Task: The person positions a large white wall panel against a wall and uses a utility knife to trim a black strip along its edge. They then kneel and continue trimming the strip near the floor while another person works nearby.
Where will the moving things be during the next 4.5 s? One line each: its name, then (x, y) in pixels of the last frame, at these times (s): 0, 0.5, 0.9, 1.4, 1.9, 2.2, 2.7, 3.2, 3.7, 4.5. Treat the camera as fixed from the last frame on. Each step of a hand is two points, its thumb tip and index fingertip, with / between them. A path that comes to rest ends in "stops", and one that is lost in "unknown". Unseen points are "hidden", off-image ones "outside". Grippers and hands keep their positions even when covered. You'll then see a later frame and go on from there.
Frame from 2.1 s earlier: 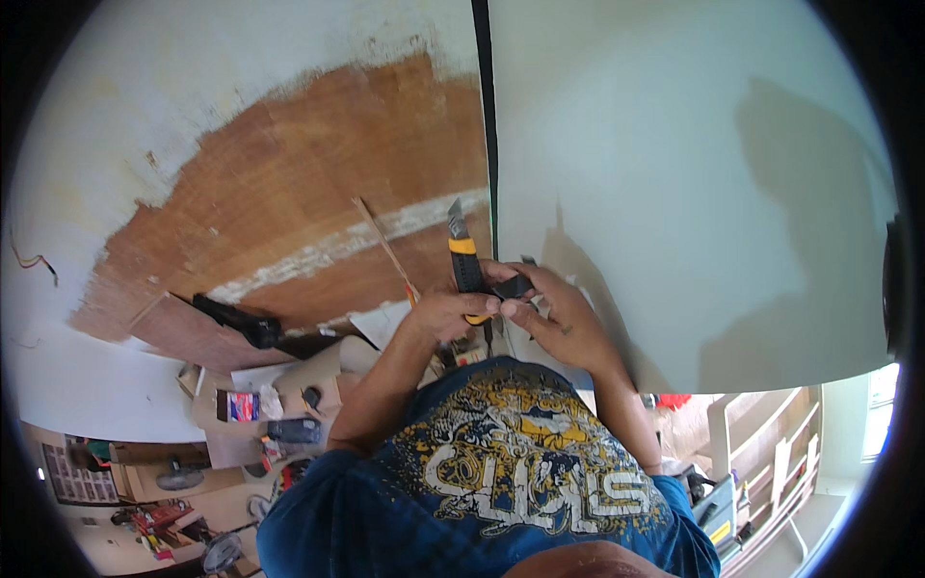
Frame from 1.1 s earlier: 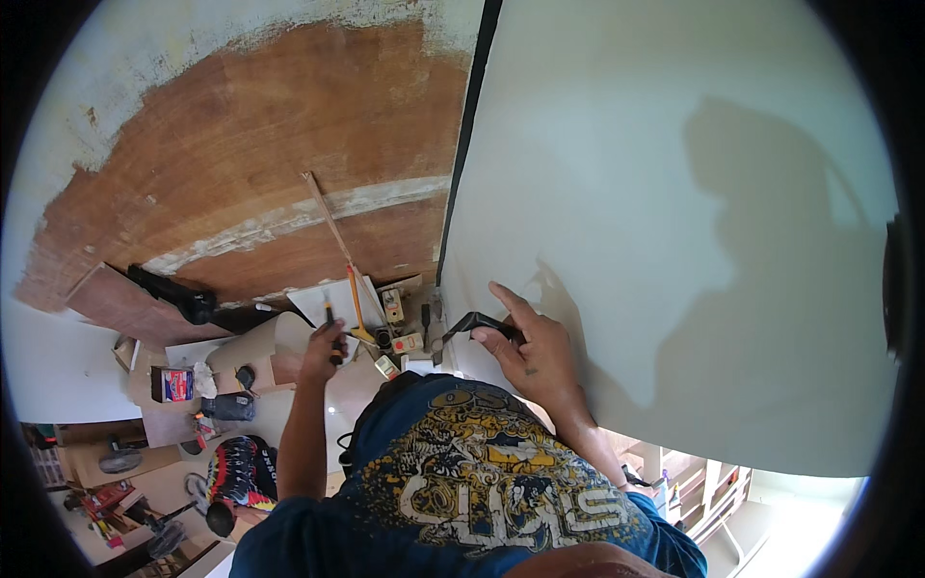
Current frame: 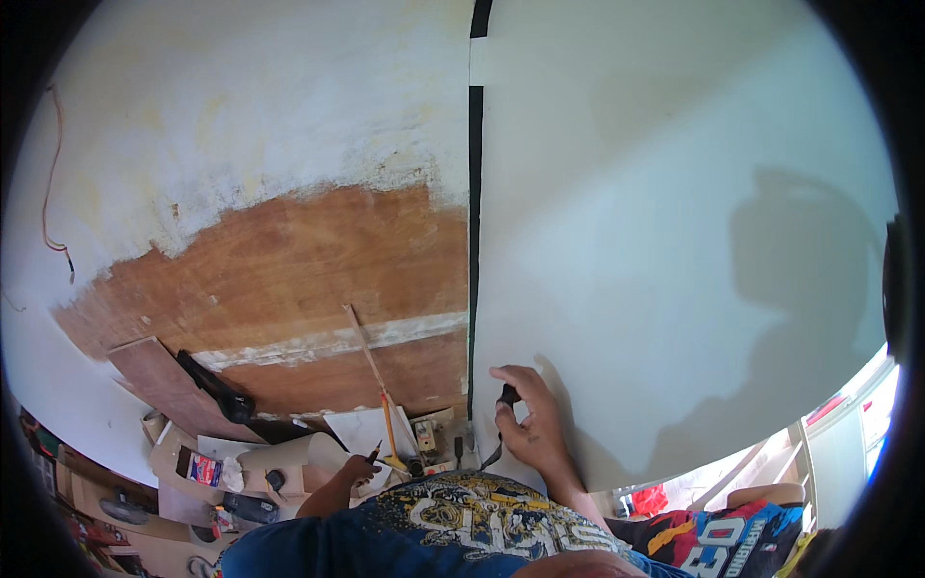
yellow and black utility knife: (371, 458) (359, 483) (366, 441) (463, 401) (358, 450) (384, 410) (411, 461) (382, 471) (395, 475) (302, 445)
short piece of black tape: (507, 397) (498, 392) (519, 396) (509, 377) (501, 368) (487, 408) (484, 452) (521, 446) (528, 435) (528, 489)
left hand: (380, 469)/(369, 474) (370, 486)/(361, 494) (379, 447)/(369, 453) (476, 406)/(472, 395) (466, 391)/(485, 346) (432, 402)/(447, 384) (403, 480)/(429, 449) (395, 470)/(401, 466) (406, 488)/(398, 487) (312, 460)/(308, 447)
right hand: (504, 408)/(496, 373) (493, 403)/(498, 365) (521, 399)/(508, 359) (522, 386)/(523, 364) (489, 430)/(498, 380) (494, 416)/(498, 405) (534, 431)/(521, 420) (535, 451)/(504, 435) (533, 455)/(501, 435) (543, 490)/(541, 491)

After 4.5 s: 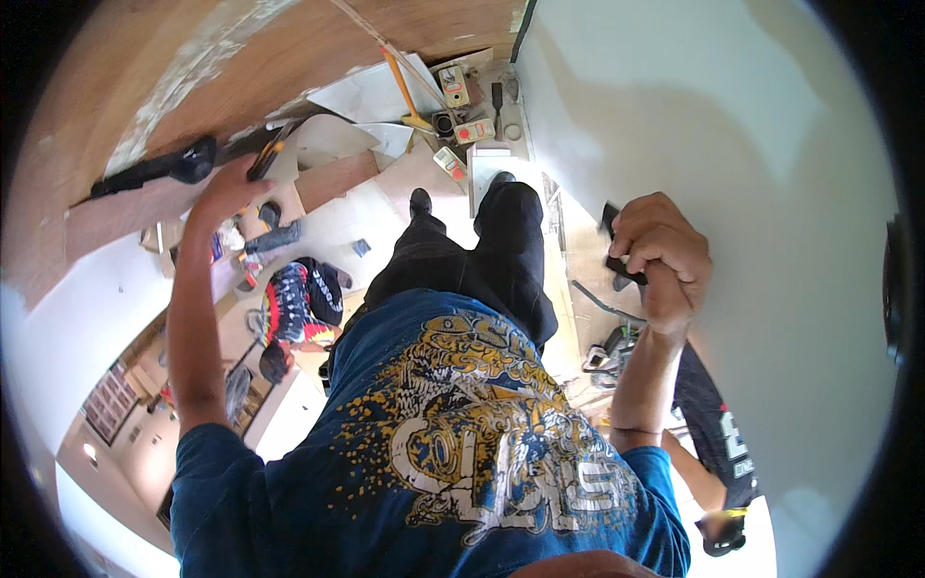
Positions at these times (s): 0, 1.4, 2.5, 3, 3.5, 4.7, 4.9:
yellow and black utility knife: (266, 159) (256, 222) hidden hidden (257, 221) stops
short piece of black tape: (622, 251) (473, 271) (369, 231) (498, 271) (565, 248) (532, 177) (528, 238)
left hand: (271, 183)/(266, 165) (264, 201)/(259, 204) (353, 210)/(363, 207) (477, 274)/(496, 272) (524, 268)/(557, 260) (550, 188)/(557, 145) (550, 205)/(565, 187)
right hand: (647, 266)/(643, 268) (469, 287)/(481, 271) (380, 269)/(383, 248) (530, 282)/(507, 250) (585, 239)/(571, 221) (540, 261)/(575, 222) (530, 265)/(556, 235)

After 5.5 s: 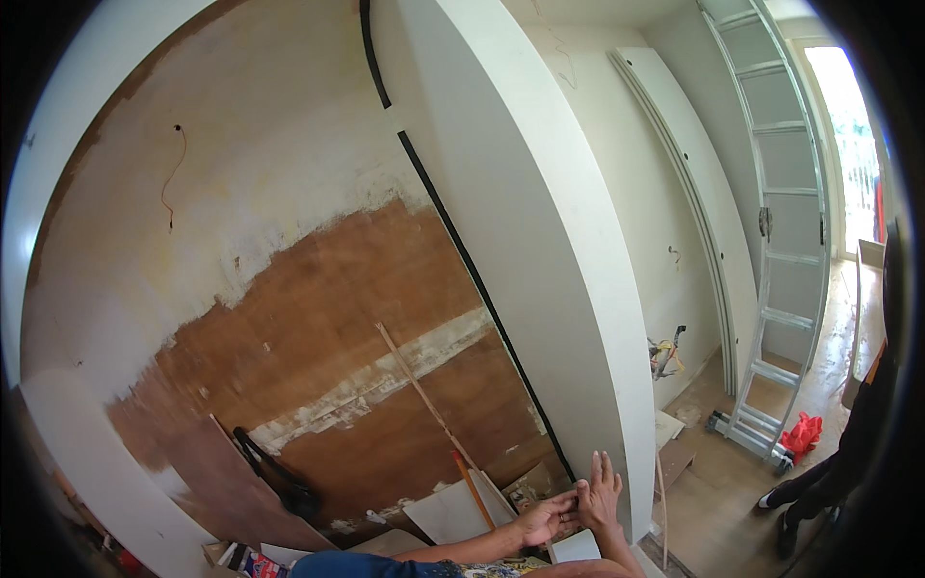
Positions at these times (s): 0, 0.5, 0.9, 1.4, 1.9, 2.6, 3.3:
short piece of black tape: (572, 509) (555, 519) (538, 518) (592, 506) outside (665, 572) (565, 525)
left hand: (567, 495)/(584, 491) (551, 509)/(550, 513) (539, 517)/(544, 525) (560, 543)/(573, 542) (521, 566)/(522, 564) (483, 570)/(484, 566) outside
right hand: (581, 480)/(600, 455) (566, 491)/(566, 485) (524, 525)/(535, 486) (601, 485)/(588, 487) outside (690, 554)/(661, 567) (584, 536)/(584, 541)

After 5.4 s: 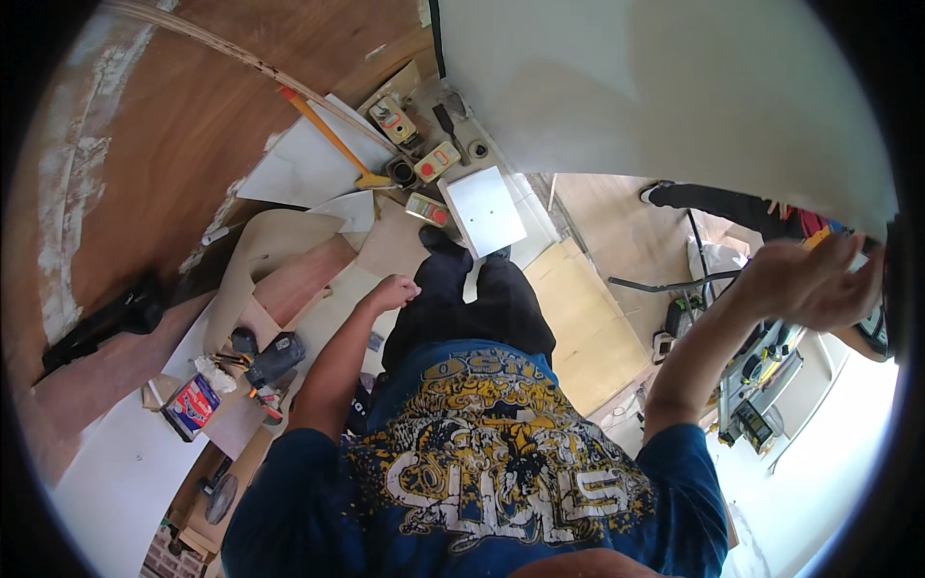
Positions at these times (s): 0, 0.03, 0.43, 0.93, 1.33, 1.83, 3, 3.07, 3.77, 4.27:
white wooden drawer box: (486, 211) (486, 211) (486, 211) (486, 211) (485, 211) (489, 206) (510, 240) (509, 245) (407, 304) (381, 283)
left hand: (416, 292)/(413, 298) (420, 288)/(417, 294) (466, 295)/(465, 293) (538, 342)/(543, 339) (476, 246)/(465, 249) (474, 223)/(467, 226) (478, 273)/(495, 262) (477, 282)/(493, 273) (367, 343)/(374, 337) (339, 311)/(350, 305)
right hand: (816, 204)/(841, 213) (784, 210)/(814, 213) (534, 304)/(535, 291) (616, 327)/(615, 325) (621, 334)/(617, 329) (625, 330)/(627, 332) (521, 209)/(520, 188) (529, 216)/(527, 195) (436, 293)/(436, 264) (406, 279)/(402, 253)

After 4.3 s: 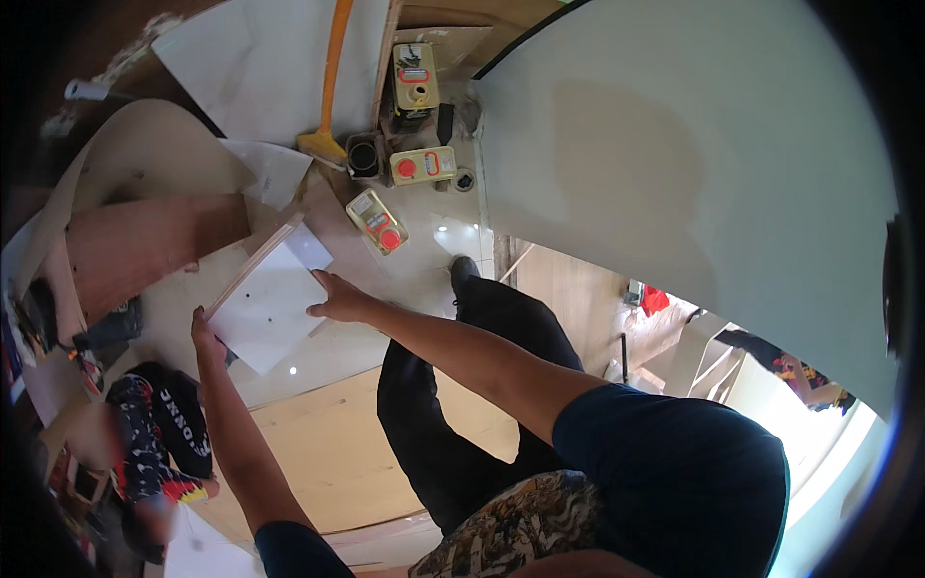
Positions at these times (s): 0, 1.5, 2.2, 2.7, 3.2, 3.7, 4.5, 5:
long black tape strip: (526, 35) (516, 49) (490, 60) (498, 63) hidden hidden hidden (504, 60)
white wooden drawer box: (267, 301) (255, 301) (253, 312) (251, 304) (262, 290) (268, 294) (262, 310) (254, 298)
left hand: (195, 305)/(212, 302) (163, 336)/(171, 333) (164, 355)/(173, 348) (162, 343)/(172, 337) (171, 314)/(178, 325) (183, 322)/(191, 332) (182, 341)/(187, 337) (168, 334)/(177, 329)
right hand: (308, 312)/(314, 270) (474, 73)/(474, 69) (465, 77)/(467, 76) (475, 78)/(475, 79) (477, 63)/(477, 63) (463, 57)/(463, 55) (477, 77)/(478, 75) (479, 77)/(478, 78)

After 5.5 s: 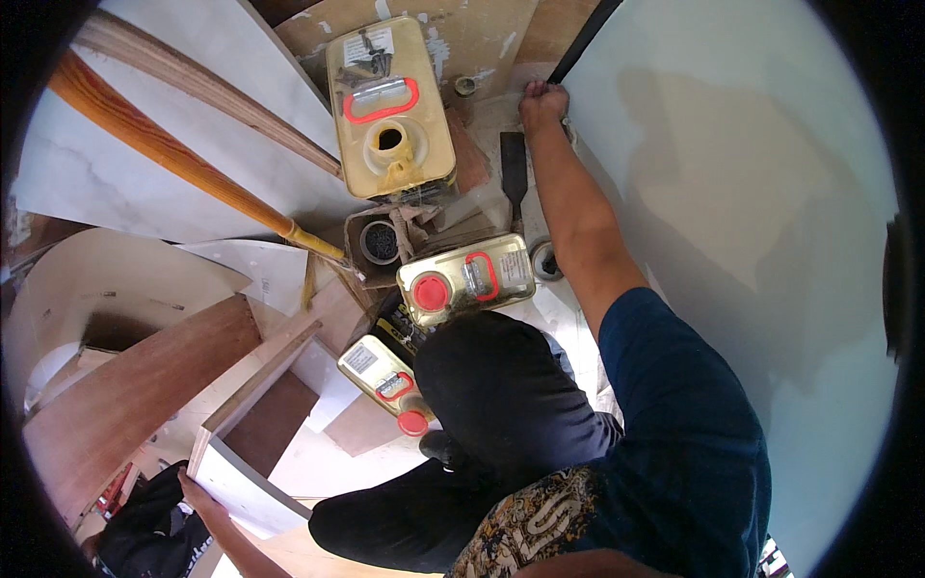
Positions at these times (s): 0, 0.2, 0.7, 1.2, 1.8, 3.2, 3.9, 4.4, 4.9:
long black tape strip: (582, 40) (588, 40) (581, 44) (585, 40) (610, 3) (599, 22) (638, 60) (659, 90) (626, 157)
right hand: (553, 86)/(549, 83) (557, 91)/(552, 85) (548, 91)/(548, 89) (551, 92)/(552, 95) (556, 105)/(552, 109) (569, 165)/(568, 181) (594, 278)/(591, 288) (627, 291)/(618, 302) (615, 290)/(608, 304)

